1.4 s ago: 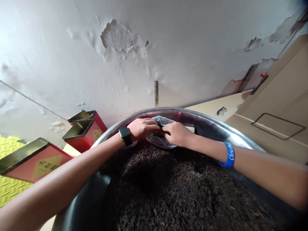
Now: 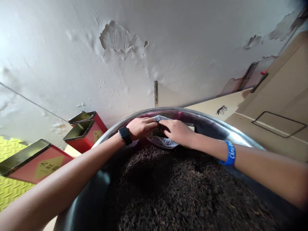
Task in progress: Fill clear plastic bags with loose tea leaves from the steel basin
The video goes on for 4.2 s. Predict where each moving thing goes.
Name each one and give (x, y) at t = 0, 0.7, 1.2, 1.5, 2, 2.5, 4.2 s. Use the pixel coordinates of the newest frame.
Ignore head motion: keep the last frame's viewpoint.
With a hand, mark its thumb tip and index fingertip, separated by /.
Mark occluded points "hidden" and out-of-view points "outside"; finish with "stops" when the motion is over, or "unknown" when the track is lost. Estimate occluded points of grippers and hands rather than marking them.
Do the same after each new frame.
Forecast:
left hand: (155, 129)/(158, 127) (153, 126)/(158, 123) (154, 127)/(159, 122) (154, 127)/(159, 122) (153, 125)/(156, 123) (152, 124)/(154, 122) unknown
right hand: (164, 130)/(158, 125) (175, 204)/(157, 180) (161, 162)/(155, 170) (160, 135)/(155, 136) (181, 195)/(166, 175) (169, 181)/(166, 188) (167, 128)/(163, 127)

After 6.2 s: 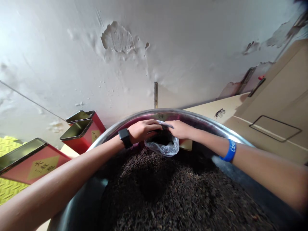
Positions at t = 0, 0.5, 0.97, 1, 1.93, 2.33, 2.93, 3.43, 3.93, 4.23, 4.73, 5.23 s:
red tin lined with a clear plastic bag: (162, 140) (162, 140) (162, 140) (162, 140) (162, 140) (162, 131) (162, 136) stops
left hand: (158, 133)/(163, 129) (158, 133)/(164, 129) (158, 134)/(163, 130) (158, 134)/(163, 130) (160, 135)/(160, 133) (157, 131)/(161, 129) (155, 131)/(159, 130) (155, 131)/(158, 130) (155, 130)/(159, 130) (154, 130)/(159, 130) (155, 131)/(158, 131) (154, 129)/(160, 124)
right hand: (167, 128)/(161, 128) (166, 129)/(161, 128) (166, 129)/(161, 128) (166, 129)/(161, 128) (165, 129)/(160, 126) (156, 149)/(144, 139) (119, 182)/(122, 165) (121, 197)/(123, 177) (133, 222)/(128, 194) outside/(138, 200) outside/(149, 212) (150, 191)/(155, 183)

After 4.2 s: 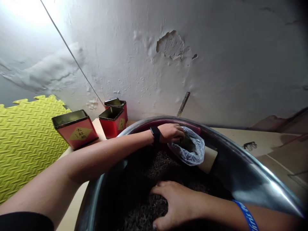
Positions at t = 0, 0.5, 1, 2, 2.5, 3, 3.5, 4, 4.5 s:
left hand: (181, 139)/(185, 140) (181, 139)/(184, 140) (181, 137)/(189, 134) (182, 130)/(177, 133) (180, 131)/(174, 134) (177, 131)/(173, 135) stops
right hand: outside/(150, 198) outside/(160, 215) (171, 196)/(174, 190) (193, 143)/(188, 139) (190, 146)/(195, 148) (196, 145)/(196, 145) (199, 140)/(205, 141) (203, 147)/(209, 154) (204, 137)/(207, 142)

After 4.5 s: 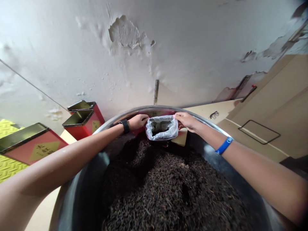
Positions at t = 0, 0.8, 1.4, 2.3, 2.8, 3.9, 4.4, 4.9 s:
red tin lined with a clear plastic bag: (162, 128) (162, 128) (160, 128) (162, 129) (161, 129) (163, 139) (159, 140) (157, 132)
left hand: (150, 119)/(147, 124) (146, 122)/(146, 124) (152, 121)/(154, 118) (151, 123)/(152, 116) (152, 125)/(154, 118) (152, 127)/(158, 126) (153, 127)/(158, 126) (146, 120)/(144, 124)
right hand: (173, 117)/(175, 120) (173, 121)/(171, 124) (173, 122)/(171, 125) (182, 227)/(152, 191) (154, 164)/(156, 156) (159, 200)/(160, 189) (154, 140)/(153, 134) (166, 130)/(174, 137)

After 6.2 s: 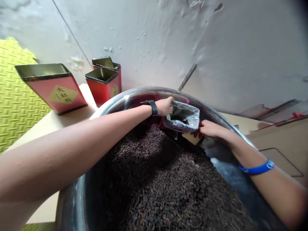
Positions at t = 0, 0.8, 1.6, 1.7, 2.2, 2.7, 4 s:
red tin lined with a clear plastic bag: (182, 117) (182, 135) (180, 135) (180, 135) (178, 130) (179, 135) (173, 132)
left hand: (173, 108)/(173, 104) (181, 126)/(181, 124) (180, 124)/(180, 123) (180, 124)/(180, 123) (180, 123)/(181, 124) (179, 125)/(182, 125) (171, 119)/(175, 118)

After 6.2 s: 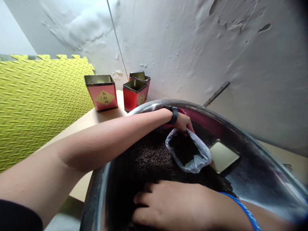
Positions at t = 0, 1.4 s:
right hand: outside/(135, 221) (188, 154)/(193, 149)

